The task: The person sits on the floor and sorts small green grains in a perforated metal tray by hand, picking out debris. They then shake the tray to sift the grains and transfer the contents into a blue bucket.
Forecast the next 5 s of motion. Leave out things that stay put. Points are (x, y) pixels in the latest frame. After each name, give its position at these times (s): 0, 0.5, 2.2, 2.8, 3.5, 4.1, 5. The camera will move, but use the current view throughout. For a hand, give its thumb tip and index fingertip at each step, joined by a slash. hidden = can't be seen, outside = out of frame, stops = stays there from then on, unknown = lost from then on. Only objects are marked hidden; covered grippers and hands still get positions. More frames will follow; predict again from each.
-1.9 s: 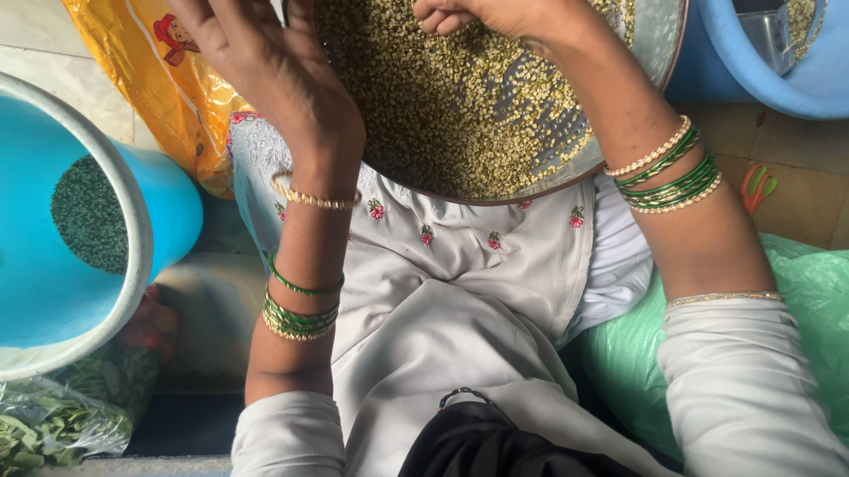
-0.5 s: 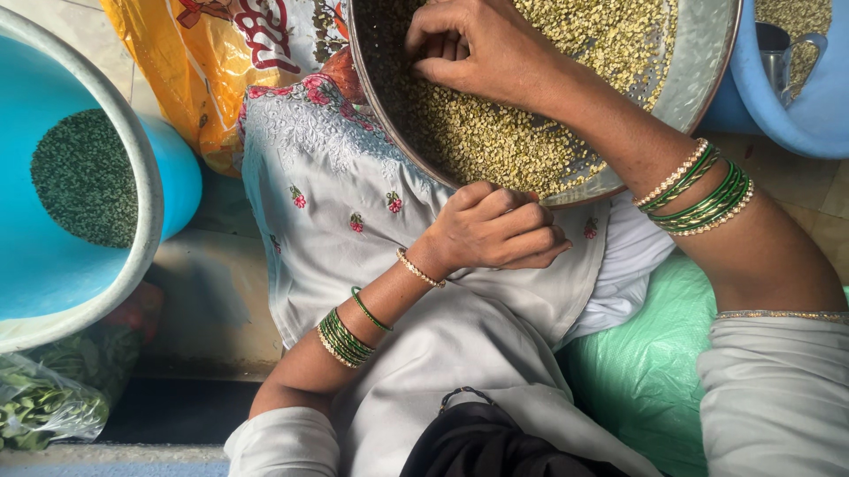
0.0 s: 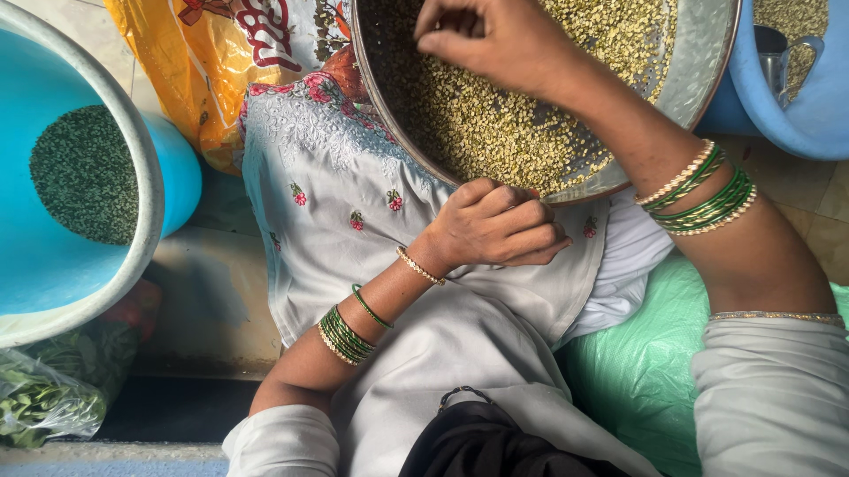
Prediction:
round perforated metal tray of grains: (544, 73) (548, 77) (564, 76) (579, 68) (579, 71) stops
left hand: (568, 232)/(532, 233) (576, 238)/(546, 237) (588, 244)/(563, 244) (602, 234)/(573, 232) (603, 235)/(575, 233) (605, 236)/(572, 236) (598, 236)/(568, 236)
right hand: (426, 43)/(431, 38) (513, 33)/(503, 33) unknown

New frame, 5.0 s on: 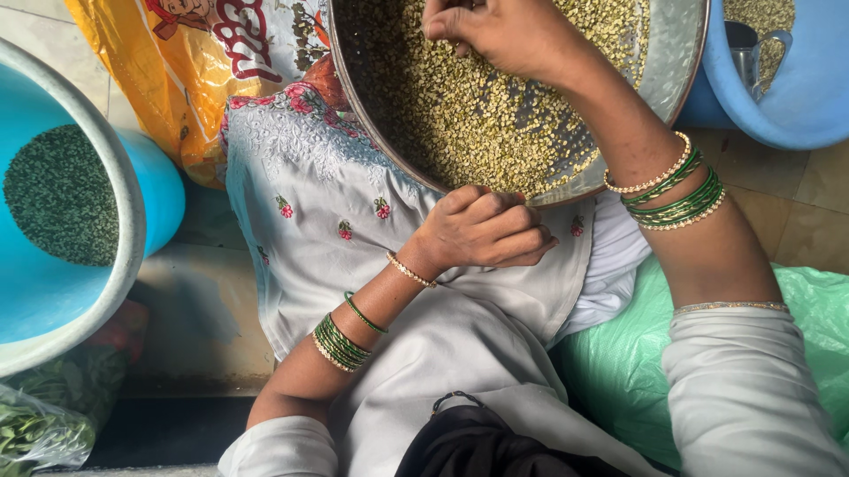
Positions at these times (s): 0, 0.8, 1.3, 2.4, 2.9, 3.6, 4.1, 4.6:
right hand: (427, 21)/(430, 28) (426, 53)/(422, 41) (421, 58)/(422, 46) (415, 60)/(414, 51) (420, 46)/(428, 41) unknown

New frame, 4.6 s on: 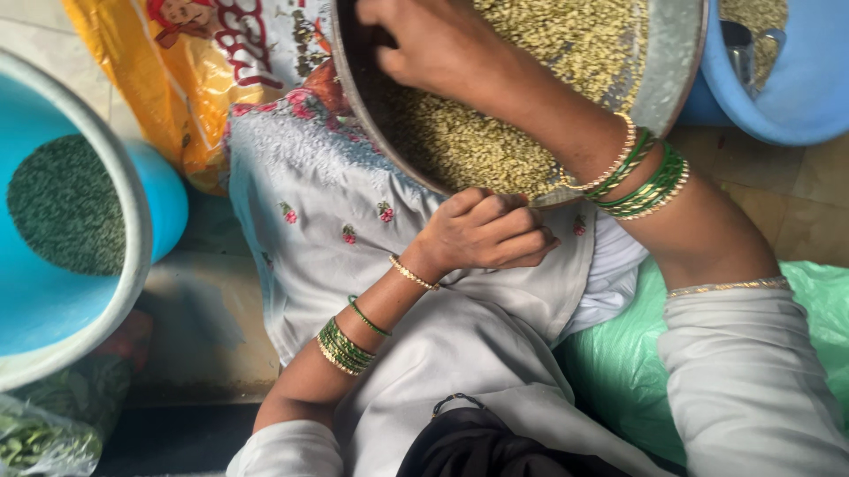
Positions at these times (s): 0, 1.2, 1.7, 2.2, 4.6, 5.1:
round perforated metal tray of grains: (517, 77) (517, 94) (517, 107) (522, 109) (509, 93) (500, 103)
left hand: (553, 234)/(533, 233) (577, 243)/(563, 243) (575, 240)/(563, 241) (581, 238)/(567, 238) (589, 237)/(572, 237) (589, 248)/(575, 253)

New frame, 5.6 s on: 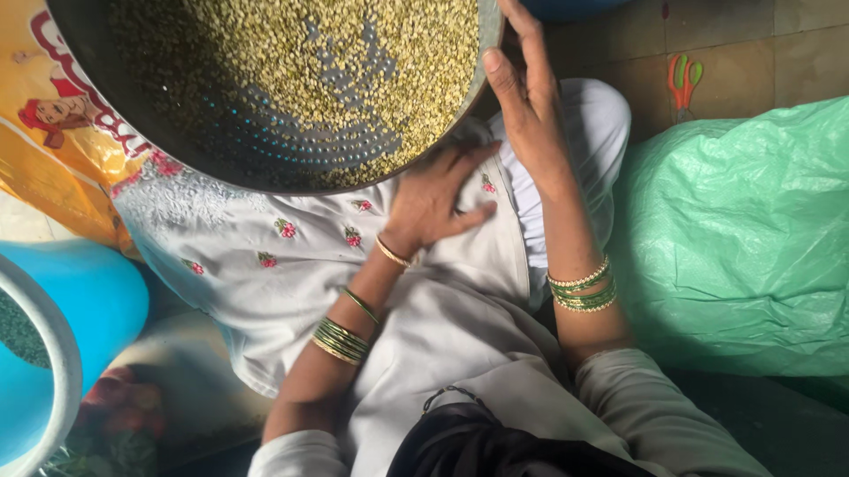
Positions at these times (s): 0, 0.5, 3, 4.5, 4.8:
round perforated metal tray of grains: (281, 73) (284, 80) (279, 68) (287, 45) (285, 24)
left hand: (488, 208)/(486, 152) (429, 268)/(427, 229) (456, 220)/(459, 198) (380, 175)/(377, 158) (402, 185)/(405, 166)
right hand: (489, 58)/(503, 3) (494, 57)/(504, 4) (653, 32)/outside (423, 127)/(424, 85) (453, 78)/(499, 1)

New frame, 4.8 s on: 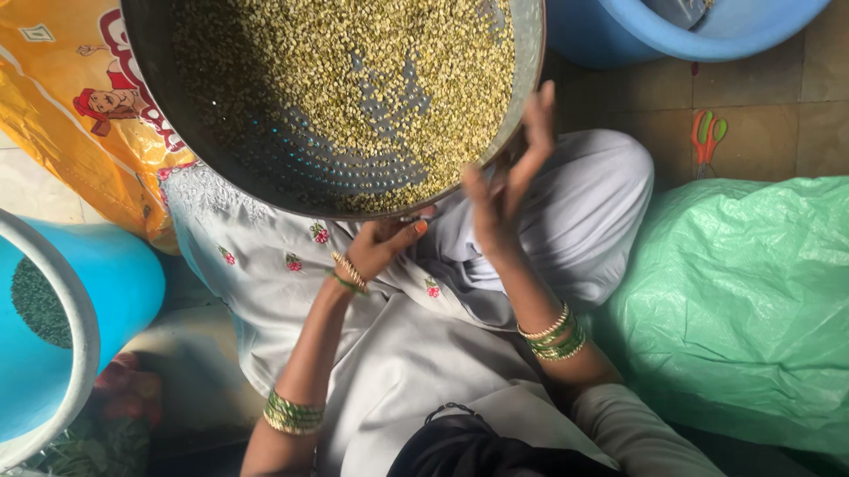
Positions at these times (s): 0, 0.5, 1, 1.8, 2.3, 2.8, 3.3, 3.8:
round perforated metal tray of grains: (334, 82) (333, 104) (357, 145) (373, 151) (367, 158) (364, 153) (356, 169) (363, 169)
left hand: (420, 228)/(425, 208) (427, 277)/(407, 217) (254, 318)/(179, 298) (40, 136)/outside (57, 156)/(27, 121) (64, 133)/(29, 115) (70, 150)/(52, 142) (73, 158)/(52, 142)
right hand: (483, 160)/(533, 95) (513, 138)/(493, 112) (532, 161)/(562, 114) unknown

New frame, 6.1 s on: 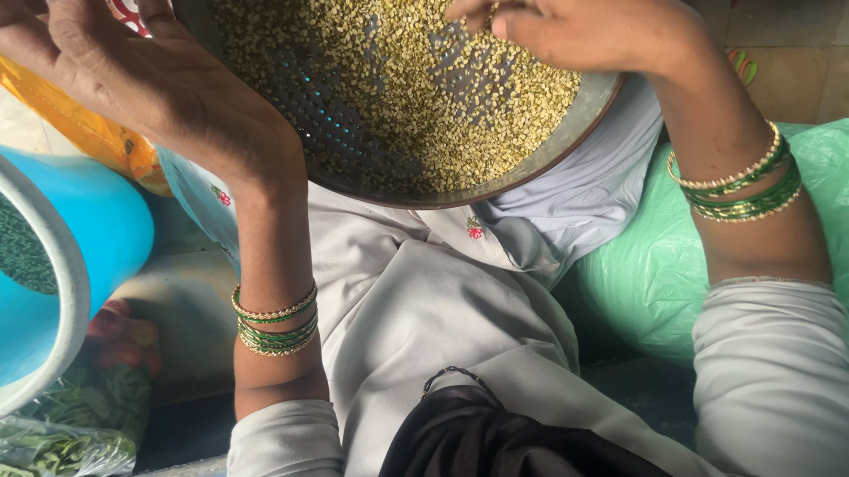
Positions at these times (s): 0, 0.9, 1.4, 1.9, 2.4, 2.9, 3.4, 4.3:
round perforated metal tray of grains: (405, 80) (408, 66) (410, 91) (415, 83) (413, 78) (420, 73) (421, 57) outside
left hand: (89, 10)/outside outside (86, 29)/(73, 2) (81, 25)/outside (90, 14)/outside (74, 10)/outside outside (288, 84)/(225, 38)

